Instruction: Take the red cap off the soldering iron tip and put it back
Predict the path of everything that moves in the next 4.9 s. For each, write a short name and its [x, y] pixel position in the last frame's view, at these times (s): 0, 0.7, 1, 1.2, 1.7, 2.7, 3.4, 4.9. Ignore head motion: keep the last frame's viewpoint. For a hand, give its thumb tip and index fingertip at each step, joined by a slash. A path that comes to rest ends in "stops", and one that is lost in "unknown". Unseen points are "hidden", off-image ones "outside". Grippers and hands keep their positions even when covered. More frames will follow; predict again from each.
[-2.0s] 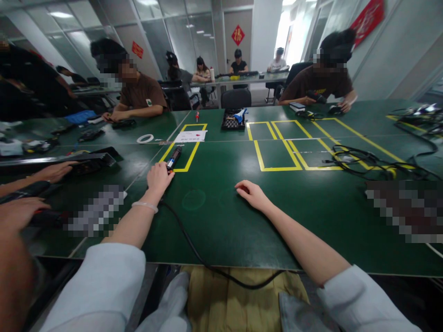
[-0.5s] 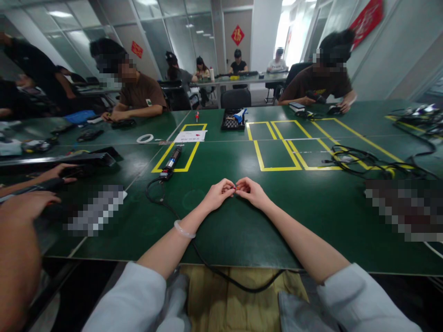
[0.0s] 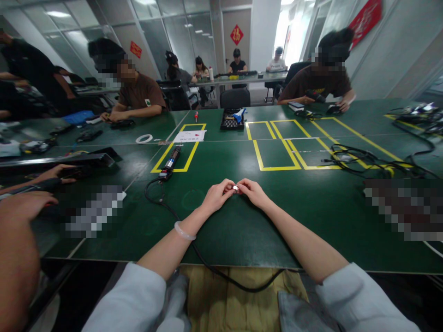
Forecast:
black corded soldering iron tool: [170, 162] [170, 162] [171, 161] [174, 162] [212, 170] [237, 175] [213, 168] [168, 163]
left hand: [235, 191]/[236, 188] [191, 171]/[187, 162] [171, 178]/[169, 169] [177, 178]/[173, 171] [214, 188]/[210, 175] [237, 195]/[233, 182] [212, 185]/[206, 173] [236, 188]/[239, 181]
right hand: [238, 186]/[237, 189] [236, 192]/[236, 189] [236, 192]/[236, 189] [236, 192]/[236, 189] [237, 190]/[239, 189] [237, 190]/[237, 192] [237, 189]/[237, 191] [234, 195]/[235, 193]

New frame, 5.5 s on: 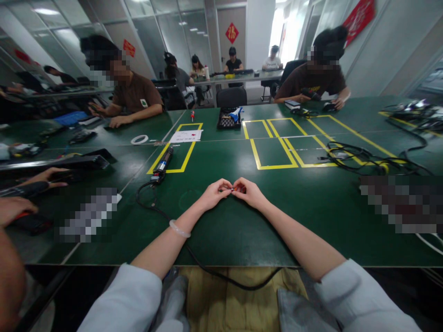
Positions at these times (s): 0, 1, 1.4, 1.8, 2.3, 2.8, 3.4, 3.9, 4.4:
black corded soldering iron tool: [163, 164] [163, 164] [165, 160] [167, 163] [207, 171] [233, 175] [234, 175] [232, 173] [193, 166]
left hand: [232, 192]/[232, 188] [227, 185]/[229, 185] [173, 175]/[163, 164] [170, 181]/[163, 173] [209, 189]/[205, 177] [231, 197]/[231, 181] [234, 196]/[231, 180] [231, 192]/[226, 177] [194, 180]/[187, 171]

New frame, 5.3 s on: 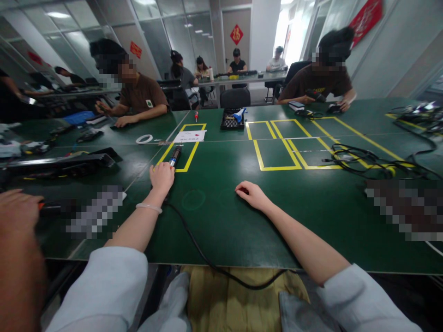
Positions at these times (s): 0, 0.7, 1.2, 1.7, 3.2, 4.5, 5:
black corded soldering iron tool: [174, 159] [173, 162] [173, 162] [173, 162] [184, 163] [237, 176] [238, 172]
left hand: [173, 168]/[171, 167] [234, 189]/[238, 183] [234, 190]/[235, 187] [236, 193]/[235, 190] [187, 180]/[182, 171] [231, 197]/[232, 180] [235, 190]/[231, 176]

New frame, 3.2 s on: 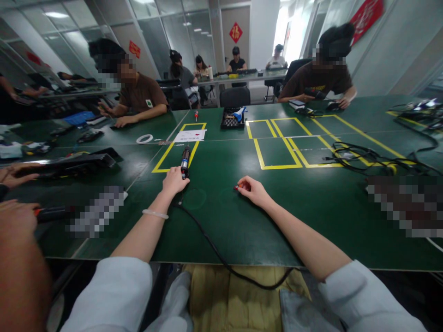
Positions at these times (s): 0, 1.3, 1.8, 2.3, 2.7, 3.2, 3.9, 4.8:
black corded soldering iron tool: [185, 162] [238, 174] [240, 171] [200, 164] [169, 160] [168, 159] [166, 162] [166, 162]
left hand: [188, 179]/[183, 170] [232, 195]/[233, 179] [236, 189]/[232, 175] [201, 177]/[194, 169] [174, 170]/[166, 168] [171, 165]/[169, 167] [239, 190]/[240, 180] [237, 193]/[236, 189]

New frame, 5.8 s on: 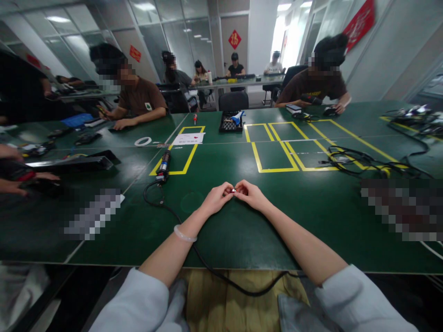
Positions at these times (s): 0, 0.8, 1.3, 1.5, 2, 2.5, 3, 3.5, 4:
black corded soldering iron tool: [163, 166] [163, 166] [165, 166] [167, 165] [206, 171] [237, 178] [241, 175] [237, 172] [185, 165]
left hand: [234, 195]/[234, 192] [184, 172]/[179, 165] [170, 178]/[162, 173] [173, 178]/[163, 170] [210, 187]/[204, 176] [234, 199]/[233, 182] [239, 195]/[234, 179] [231, 189]/[226, 174] [187, 177]/[179, 168]

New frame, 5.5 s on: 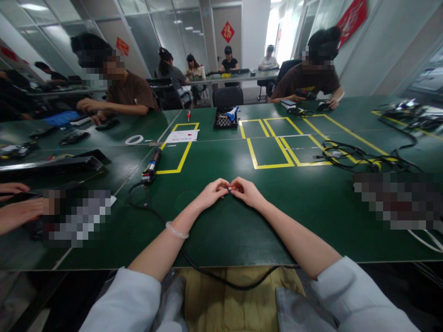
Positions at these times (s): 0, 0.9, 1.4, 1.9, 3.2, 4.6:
black corded soldering iron tool: [152, 165] [152, 165] [152, 165] [154, 163] [230, 175] [155, 163]
left hand: [229, 190]/[230, 187] [229, 190]/[229, 187] [200, 174]/[199, 167] [157, 180]/[153, 173] [228, 197]/[227, 180] [157, 176]/[148, 173]

